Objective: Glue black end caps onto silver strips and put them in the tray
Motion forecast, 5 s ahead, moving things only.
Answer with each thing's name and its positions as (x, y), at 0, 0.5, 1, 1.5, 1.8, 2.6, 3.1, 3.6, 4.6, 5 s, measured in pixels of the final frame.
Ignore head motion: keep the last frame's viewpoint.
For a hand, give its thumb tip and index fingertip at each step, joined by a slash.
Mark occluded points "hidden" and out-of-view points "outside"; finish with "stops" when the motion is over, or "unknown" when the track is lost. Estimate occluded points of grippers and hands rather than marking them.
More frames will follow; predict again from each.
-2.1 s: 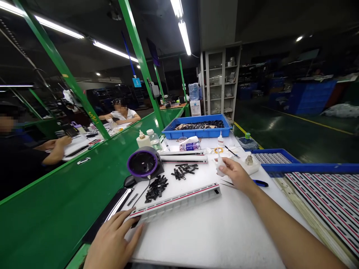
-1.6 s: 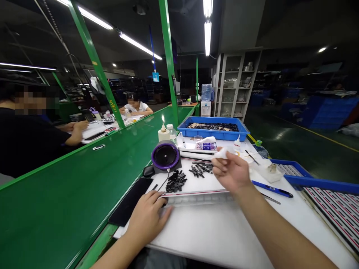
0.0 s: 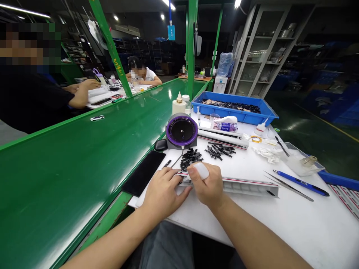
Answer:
silver strip with red stripe: (227, 185) (228, 185) (228, 185) (228, 185) (221, 183) (219, 181) stops
small white glue bottle: (200, 171) (201, 170) (202, 170) (202, 170) (238, 154) (252, 156) (254, 161) stops
thin metal applicator rod: (310, 159) (310, 159) (310, 159) (310, 159) (310, 159) (310, 159) (310, 159) (310, 153) (309, 153) (341, 151)
right hand: (189, 168)/(189, 178) (190, 168)/(190, 178) (191, 167)/(192, 179) (192, 168)/(194, 181) (249, 140)/(230, 151) (254, 161)/(252, 155) (263, 160)/(263, 149) (314, 148)/(316, 151) (322, 148)/(318, 150) outside

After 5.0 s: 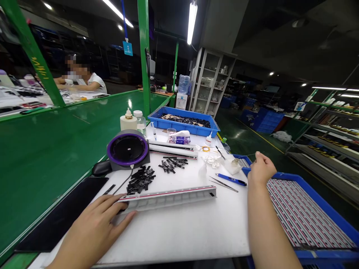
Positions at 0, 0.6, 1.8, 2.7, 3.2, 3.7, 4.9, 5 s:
thin metal applicator rod: (248, 155) (169, 201) (130, 207) (238, 181) (243, 156) (239, 161) (237, 163) (237, 163)
left hand: (134, 216)/(129, 208) (133, 215)/(126, 212) (130, 215)/(126, 213) (132, 214)/(127, 209) (125, 215)/(129, 208) (130, 214)/(127, 207) (135, 211)/(123, 214) (135, 211)/(124, 214)
right hand: (259, 154)/(256, 155) (179, 196)/(177, 199) (126, 211)/(125, 210) (250, 181)/(243, 179) (252, 151)/(249, 153) (241, 158)/(237, 156) (207, 199)/(204, 189) (207, 199)/(203, 189)

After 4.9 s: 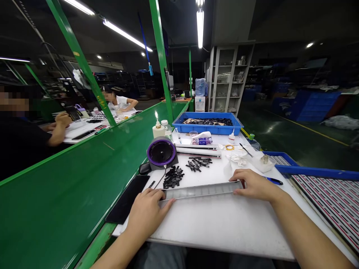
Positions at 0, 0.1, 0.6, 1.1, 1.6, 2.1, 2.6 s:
left hand: (172, 199)/(164, 201) (172, 199)/(164, 201) (172, 199)/(164, 201) (172, 201)/(166, 196) (171, 202)/(165, 193) (169, 203)/(165, 195) (170, 201)/(163, 200)
right hand: (234, 193)/(230, 184) (234, 194)/(230, 184) (233, 194)/(229, 183) (237, 194)/(230, 182) (242, 196)/(230, 182) stops

